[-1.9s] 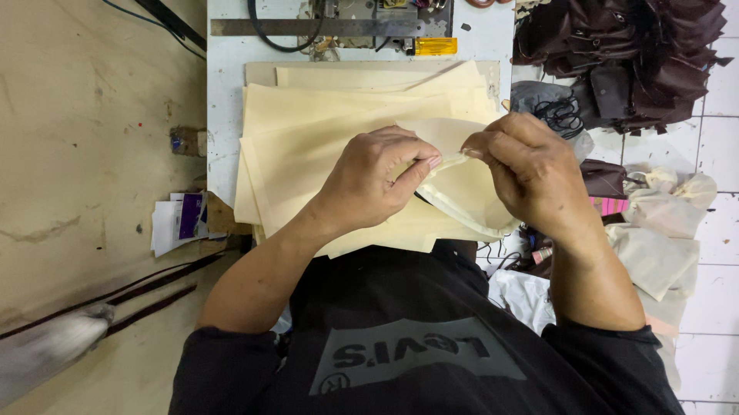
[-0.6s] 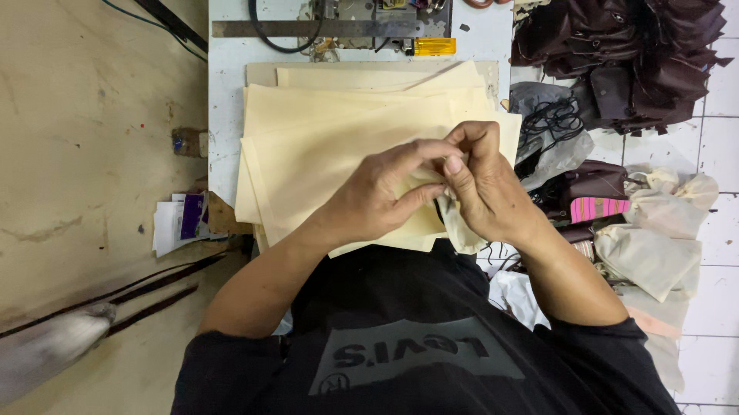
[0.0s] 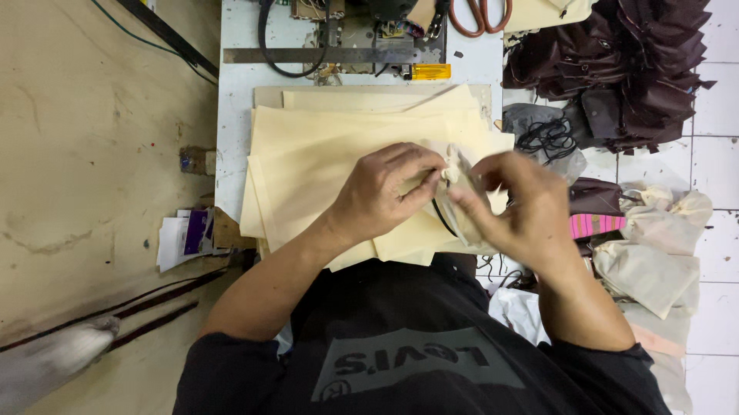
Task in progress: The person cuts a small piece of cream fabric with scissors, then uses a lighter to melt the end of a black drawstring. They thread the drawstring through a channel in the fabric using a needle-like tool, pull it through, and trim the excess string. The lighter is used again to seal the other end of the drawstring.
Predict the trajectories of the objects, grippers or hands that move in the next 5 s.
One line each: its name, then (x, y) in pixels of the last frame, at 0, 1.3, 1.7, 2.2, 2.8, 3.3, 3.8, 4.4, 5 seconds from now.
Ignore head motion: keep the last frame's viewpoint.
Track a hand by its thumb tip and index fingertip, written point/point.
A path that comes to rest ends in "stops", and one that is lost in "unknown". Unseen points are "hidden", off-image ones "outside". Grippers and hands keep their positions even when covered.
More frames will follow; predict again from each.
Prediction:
cream fabric pouch: (462, 190) (384, 169) (383, 173) (321, 157) (321, 171) (286, 175) (285, 185) (301, 160) (301, 160)
black drawstring: (442, 217) (484, 179) (465, 165) (443, 166) (434, 142) (411, 118) (420, 128) (438, 173) (436, 165)
thin dark threading needle: hidden (485, 168) (480, 169) (474, 170) (506, 133) (539, 86) (497, 76) (435, 139) hidden
left hand: (440, 174)/(445, 165) (302, 94)/(283, 127) (345, 148)/(328, 129) (239, 89)/(247, 120) (264, 136)/(257, 149) (206, 148)/(224, 169) (245, 170)/(231, 182) (433, 149)/(436, 129) (422, 195)/(427, 197)
right hand: (453, 193)/(475, 175) (507, 167)/(507, 172) (465, 177)/(465, 170) (500, 166)/(484, 169) (534, 143)/(521, 144) (558, 88)/(550, 89) (496, 83)/(503, 101) (446, 148)/(438, 137) (477, 68)/(469, 67)

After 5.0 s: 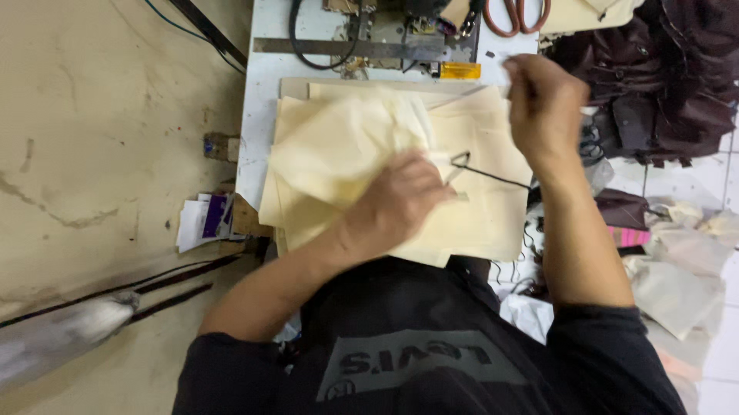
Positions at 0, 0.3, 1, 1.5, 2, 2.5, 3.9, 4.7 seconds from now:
cream fabric pouch: (346, 141) (369, 103) (387, 95) (379, 177) (409, 31) (424, 62) (250, 49) (253, 51)
black drawstring: (464, 165) (450, 143) (443, 179) (469, 202) (413, 183) (464, 140) (450, 120) (452, 123)
left hand: (448, 194)/(452, 196) (434, 167)/(434, 167) (398, 148)/(395, 166) (403, 230)/(391, 237) (392, 226)/(372, 246) (356, 86)/(342, 54) (119, 33)/(142, 31) (132, 54)/(145, 57)
right hand: (515, 67)/(506, 66) (430, 69)/(428, 74) (487, 70)/(485, 62) (498, 10)/(513, 27) (518, 41)/(492, 25) (507, 55)/(477, 15) (545, 158)/(535, 162) (557, 169)/(556, 175)

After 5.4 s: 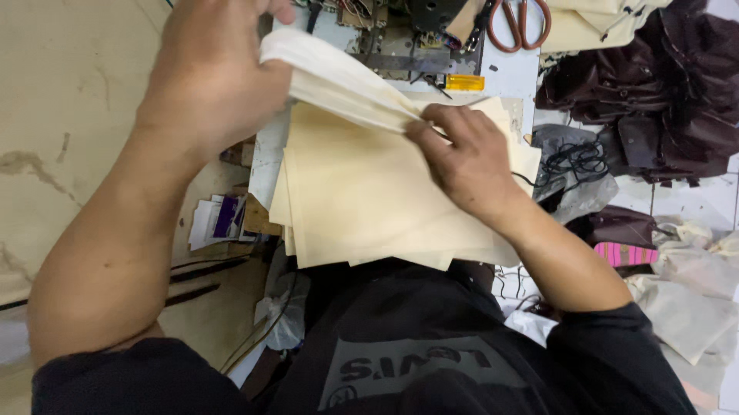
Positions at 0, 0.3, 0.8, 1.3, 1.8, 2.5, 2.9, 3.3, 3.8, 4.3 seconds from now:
cream fabric pouch: (341, 83) (323, 103) (309, 79) (348, 94) (346, 122) (342, 125) (341, 131) (337, 135) (337, 110) (327, 113)
black drawstring: (433, 127) (404, 159) (467, 164) (526, 169) (447, 173) (446, 176) (438, 186) (445, 185) (465, 181) (443, 176)
left hand: (260, 68)/(286, 26) (255, 67)/(278, 45) (327, 136)/(335, 110) (284, 158)/(288, 115) (320, 191)/(307, 149) (305, 190)/(302, 158) (304, 202)/(309, 171) (424, 204)/(431, 187) (439, 186)/(439, 188) (433, 181)/(435, 172)
right hand: (412, 131)/(412, 122) (408, 149)/(406, 117) (442, 114)/(440, 94) (440, 130)/(435, 99) (456, 183)/(453, 158) (465, 175)/(459, 170) (454, 187)/(453, 183) (456, 191)/(457, 183) (461, 183)/(461, 164) (499, 36)/(510, 58)

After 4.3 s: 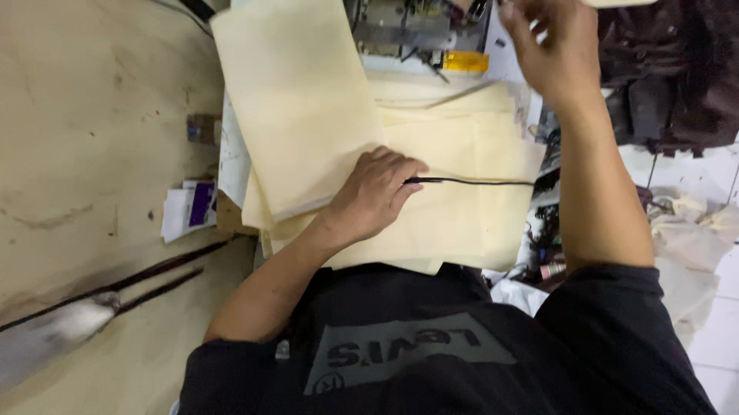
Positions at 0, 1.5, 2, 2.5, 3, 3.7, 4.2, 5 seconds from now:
cream fabric pouch: (298, 104) (308, 117) (296, 114) (307, 112) (305, 120) (302, 91) stops
black drawstring: (433, 180) (432, 174) (465, 179) (471, 175) (425, 183) (439, 148) (423, 133) (416, 160)
red-handled scissors: hidden hidden hidden hidden hidden outside (493, 222) (439, 258)
left hand: (421, 186)/(424, 174) (268, 211)/(252, 183) (277, 206)/(277, 194) (261, 207)/(246, 181) (403, 194)/(415, 173) (431, 150)/(426, 155) (413, 135)/(413, 137) (412, 169)/(408, 175)
right hand: (510, 6)/(520, 36) (493, 168)/(495, 169) (376, 182)/(374, 153) (393, 177)/(392, 152) (423, 194)/(426, 178) outside (503, 254)/(475, 230) (456, 255)/(417, 233)

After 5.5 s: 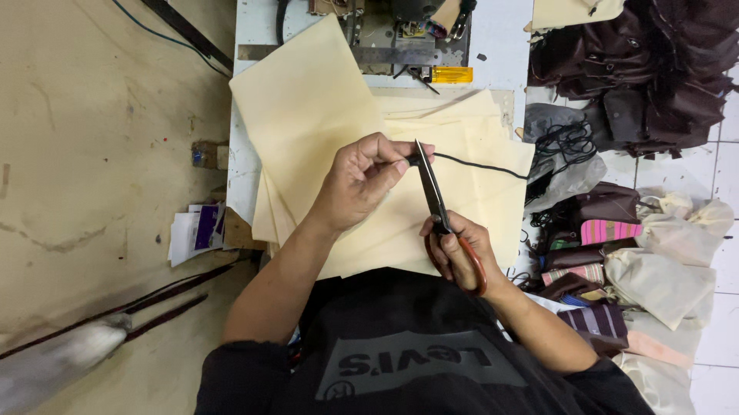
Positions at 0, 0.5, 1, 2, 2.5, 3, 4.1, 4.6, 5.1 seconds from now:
black drawstring: (411, 159) (390, 169) (390, 162) (398, 180) (401, 180) (399, 184) (418, 168) (417, 179) (419, 186)
red-handled scissors: (443, 225) (499, 18) (488, 30) stops
yellow lighter: (448, 74) (448, 74) (437, 71) (435, 164) (426, 165) (421, 168) (441, 171) (454, 150) (461, 144)
left hand: (408, 165)/(408, 167) (380, 180)/(385, 175) (383, 170)/(387, 175) (390, 190)/(395, 195) (392, 188)/(395, 194) (393, 190)/(396, 196) (409, 182)/(412, 186) (410, 188)/(413, 193) (408, 195)/(411, 201)
right hand: (447, 232)/(422, 233) (493, 27)/(512, 30) (438, 79)/(440, 63) (436, 149)/(435, 175) (423, 151)/(431, 183) (425, 147)/(438, 182) (413, 174)/(418, 173) (416, 169)/(424, 164) (461, 124)/(447, 156)

